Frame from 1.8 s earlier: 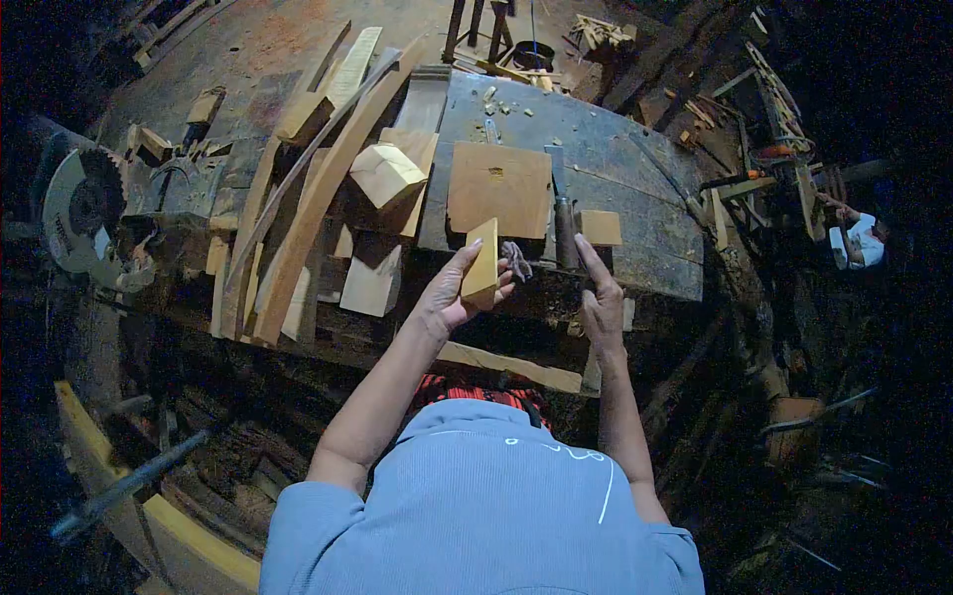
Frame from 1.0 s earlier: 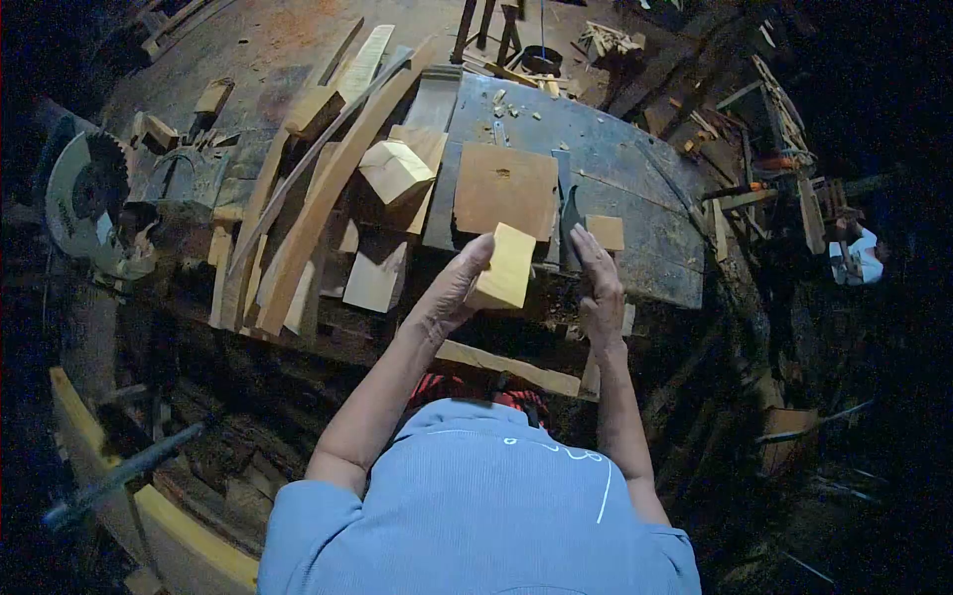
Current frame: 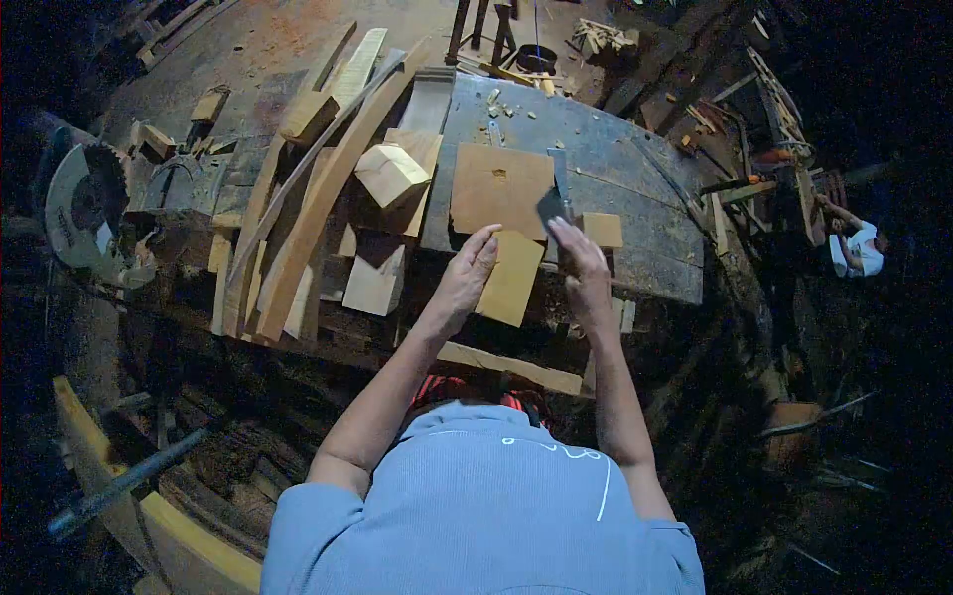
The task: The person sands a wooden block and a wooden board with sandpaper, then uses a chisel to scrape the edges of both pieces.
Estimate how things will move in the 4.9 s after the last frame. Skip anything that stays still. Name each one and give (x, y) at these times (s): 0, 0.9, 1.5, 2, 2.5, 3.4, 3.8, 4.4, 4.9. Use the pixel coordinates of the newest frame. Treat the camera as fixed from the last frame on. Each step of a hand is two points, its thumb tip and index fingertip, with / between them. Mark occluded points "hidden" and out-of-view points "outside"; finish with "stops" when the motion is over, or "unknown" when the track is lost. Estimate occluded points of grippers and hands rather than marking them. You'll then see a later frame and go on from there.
pale yellow wooden block: (509, 277) (437, 219) (475, 253) (263, 138) (290, 168) stops
brown wooden block: (602, 231) (602, 231) (602, 231) (602, 231) (602, 231) (602, 231) (602, 231) (627, 283) (553, 283)
dark sandpaper sheet: (554, 213) (541, 254) (517, 230) (608, 265) (604, 278) (609, 298) (630, 333) (667, 306) (589, 279)
left hand: (504, 249)/(501, 232) (436, 213)/(418, 201) (456, 234)/(489, 236) (242, 136)/(231, 137) (284, 151)/(275, 168) (519, 183)/(508, 159) (579, 231)/(587, 198) (630, 277)/(625, 282) (540, 249)/(573, 257)
right hand: (569, 262)/(553, 225) (556, 298)/(542, 262) (515, 273)/(503, 245) (602, 323)/(601, 272) (601, 337)/(602, 288) (602, 349)/(612, 304) (622, 377)/(631, 340) (657, 326)/(668, 296) (597, 330)/(592, 295)

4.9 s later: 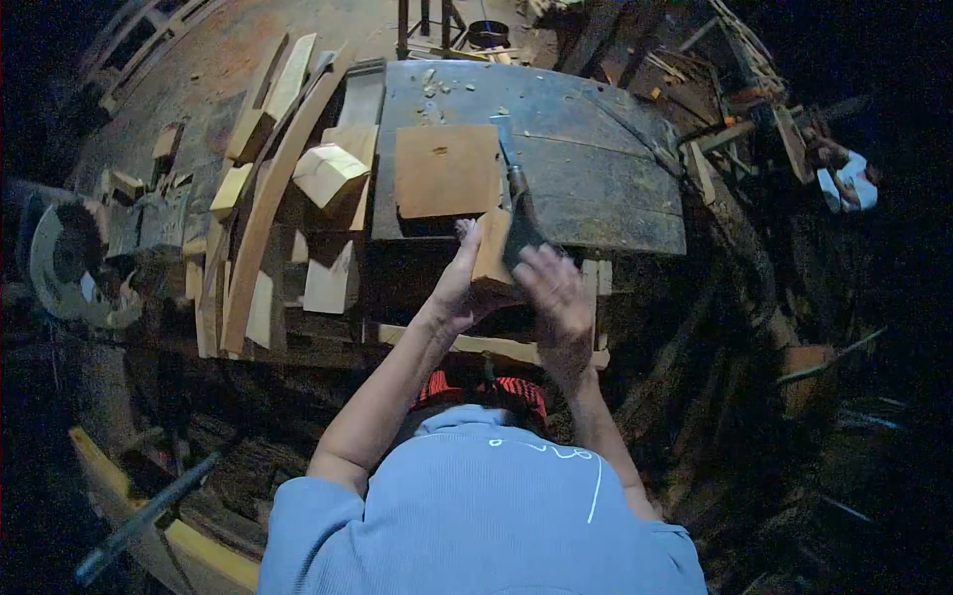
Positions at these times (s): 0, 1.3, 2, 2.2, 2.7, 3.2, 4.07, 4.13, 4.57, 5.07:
brown wooden block: (493, 253) (418, 259) (408, 249) (423, 264) (429, 253) (408, 264) (376, 227) (375, 227) (390, 265) (396, 253)
dark sandpaper sheet: (524, 241) (445, 216) (427, 260) (435, 212) (437, 214) (413, 225) (422, 266) (446, 249) (418, 224) (435, 241)
left hand: (470, 219)/(513, 222) (382, 224)/(421, 219) (380, 224)/(418, 217) (394, 232)/(432, 228) (393, 222)/(434, 215) (370, 228)/(418, 216) (329, 214)/(376, 202) (326, 214)/(375, 206) (352, 243)/(402, 224) (366, 246)/(417, 232)
right hand: (545, 296)/(528, 258) (467, 255)/(436, 226) (447, 307)/(417, 280) (453, 261)/(427, 228) (473, 276)/(439, 218) (436, 272)/(405, 235) (472, 321)/(434, 269) (482, 314)/(448, 258) (438, 268)/(411, 235) (456, 268)/(430, 239)

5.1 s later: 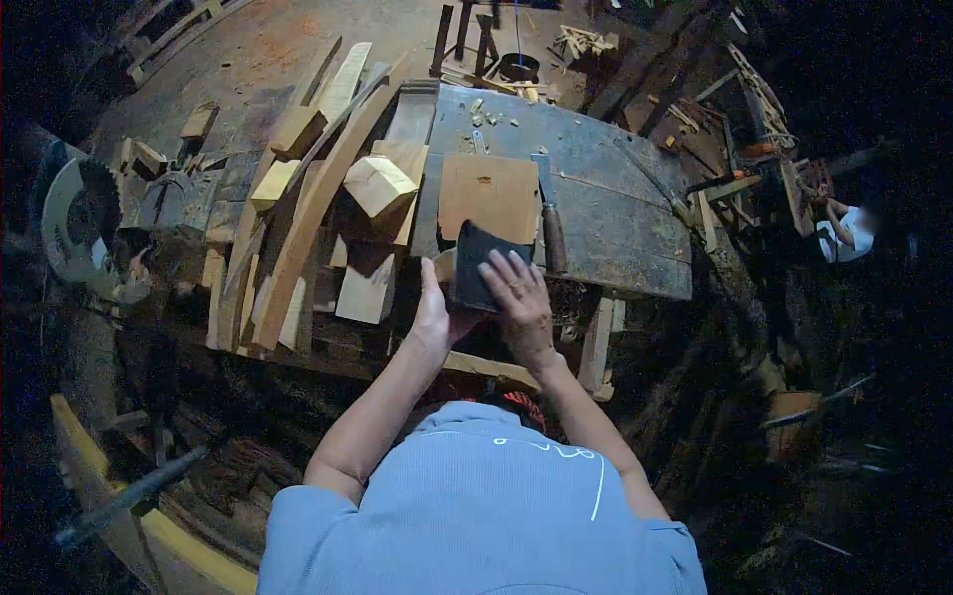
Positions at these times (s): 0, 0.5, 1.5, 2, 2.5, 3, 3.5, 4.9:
brown wooden block: (451, 272) (469, 262) (463, 251) (474, 259) (474, 259) (473, 258) (473, 258) (490, 273)
dark sandpaper sheet: (490, 266) (512, 265) (507, 251) (502, 225) (480, 240) (492, 253) (513, 262) (543, 267)
left hand: (424, 262)/(471, 255) (430, 241)/(474, 237) (435, 229)/(453, 227) (471, 281)/(474, 242) (478, 288)/(474, 255) (480, 297)/(479, 257) (459, 282)/(457, 242) (479, 297)/(478, 256)
right hand: (504, 293)/(487, 264) (534, 313)/(529, 259) (513, 316)/(507, 264) (520, 285)/(501, 250) (504, 286)/(481, 256) (513, 282)/(494, 253) (535, 289)/(525, 254) (533, 294)/(529, 260)

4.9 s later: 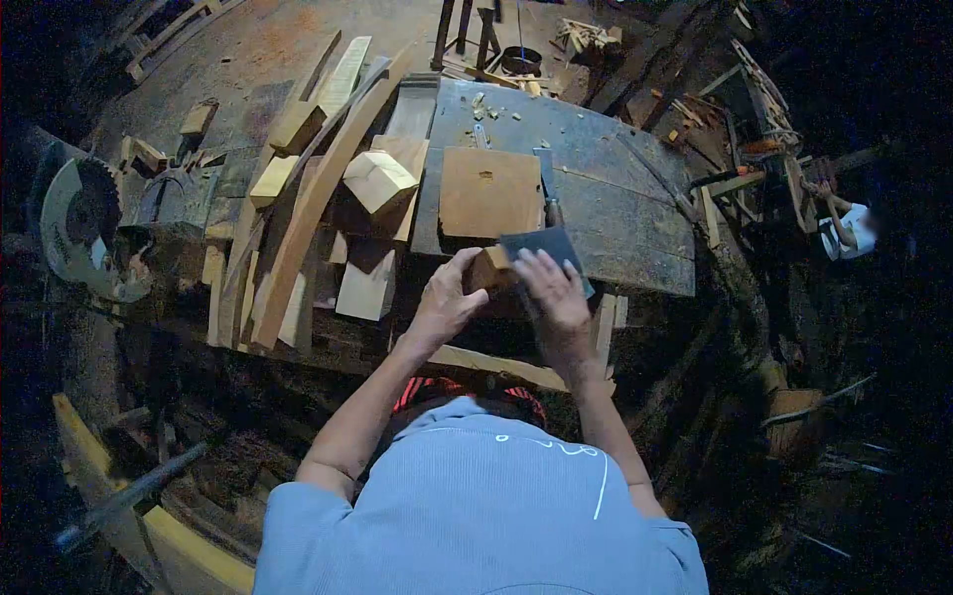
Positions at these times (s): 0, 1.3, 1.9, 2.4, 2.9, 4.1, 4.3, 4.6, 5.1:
brown wooden block: (491, 269) (491, 274) (493, 274) (496, 269) (473, 264) (474, 262) (469, 258) (477, 264) (468, 251)
dark sandpaper sheet: (545, 265) (529, 247) (525, 241) (538, 240) (524, 231) (537, 230) (497, 251) (506, 247) (507, 263)
left hand: (480, 294)/(479, 253) (482, 295)/(481, 251) (480, 296)/(484, 251) (480, 294)/(483, 250) (474, 283)/(471, 240) (462, 248)/(464, 242) (456, 246)/(463, 242) (462, 251)/(478, 249) (455, 239)/(460, 238)
right hand: (535, 292)/(531, 258) (522, 278)/(513, 245) (519, 280)/(509, 249) (535, 272)/(524, 238) (513, 279)/(507, 244) (533, 275)/(539, 221) (517, 288)/(504, 242) (517, 282)/(507, 233) (522, 309)/(511, 264)

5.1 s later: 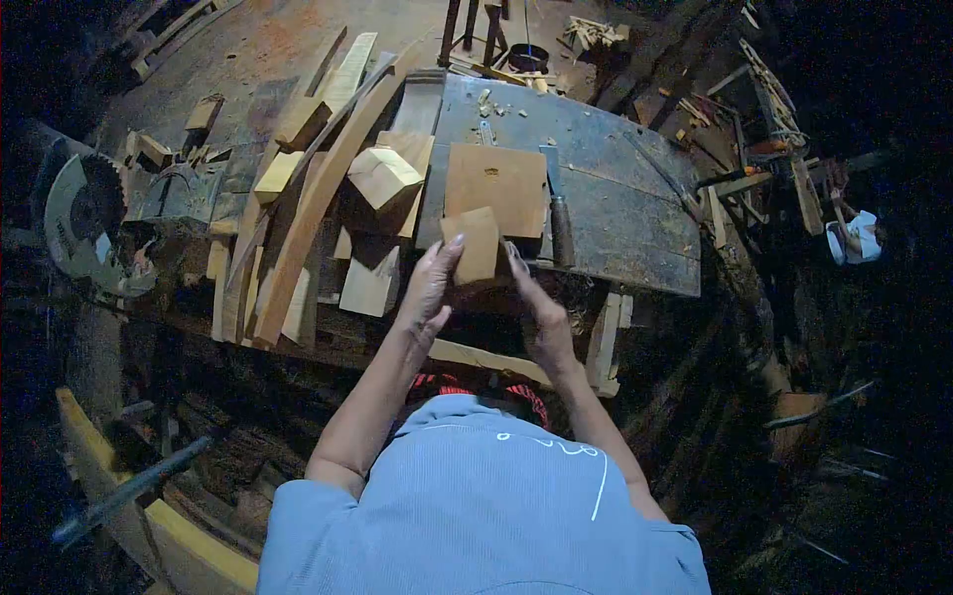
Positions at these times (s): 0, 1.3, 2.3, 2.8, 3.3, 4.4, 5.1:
brown wooden block: (472, 248) (460, 262) (483, 236) (486, 281) (497, 280) (471, 242) (501, 249)
dark sandpaper sheet: (511, 260) (506, 272) (512, 274) (530, 255) (545, 253) (501, 274) (551, 226)
left hand: (459, 237)/(465, 235) (434, 234)/(480, 240) (443, 227)/(492, 234) (464, 239)/(495, 241) (478, 244)/(500, 247) (453, 227)/(477, 233) (499, 272)/(477, 232)
right hand: (526, 308)/(515, 262) (489, 307)/(471, 271) (505, 313)/(486, 286) (520, 295)/(506, 263) (534, 289)/(531, 244) (506, 314)/(484, 292) (551, 274)/(553, 231)

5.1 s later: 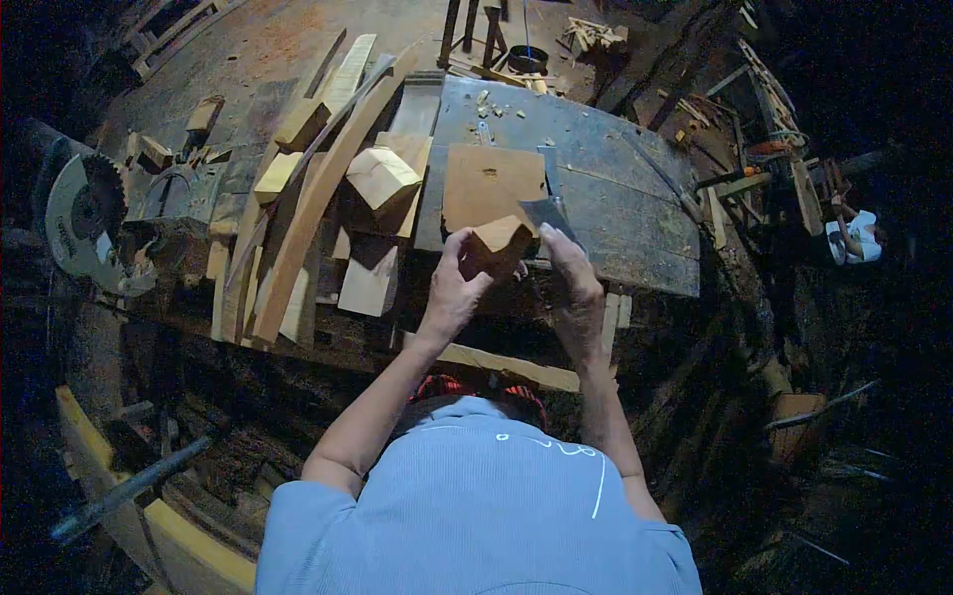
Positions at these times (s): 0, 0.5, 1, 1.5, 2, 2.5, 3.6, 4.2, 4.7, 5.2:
brown wooden block: (499, 248) (471, 284) (406, 189) (375, 165) stops
dark sandpaper sheet: (548, 225) (499, 246) (546, 255) (553, 295) (610, 290) (671, 254) (542, 248) (492, 269) (480, 254) (500, 225)
square wooden board: (494, 189) (494, 189) (494, 189) (494, 189) (494, 189) (500, 188) (512, 233) (511, 241) (525, 237) (525, 237)
left hand: (496, 271)/(474, 231) (482, 289)/(477, 250) (410, 196)/(385, 174) (375, 149)/(369, 133) (463, 223)/(462, 228) (452, 218)/(451, 229) (481, 277)/(480, 271) (461, 278)/(462, 271) (431, 252)/(446, 242) (501, 277)/(486, 243)
right hand: (548, 272)/(549, 229) (496, 291)/(478, 260) (558, 300)/(552, 260) (562, 329)/(563, 299) (610, 311)/(610, 305) (658, 271)/(662, 240) (553, 275)/(537, 250) (516, 296)/(494, 276) (503, 282)/(481, 270) (501, 284)/(498, 233)

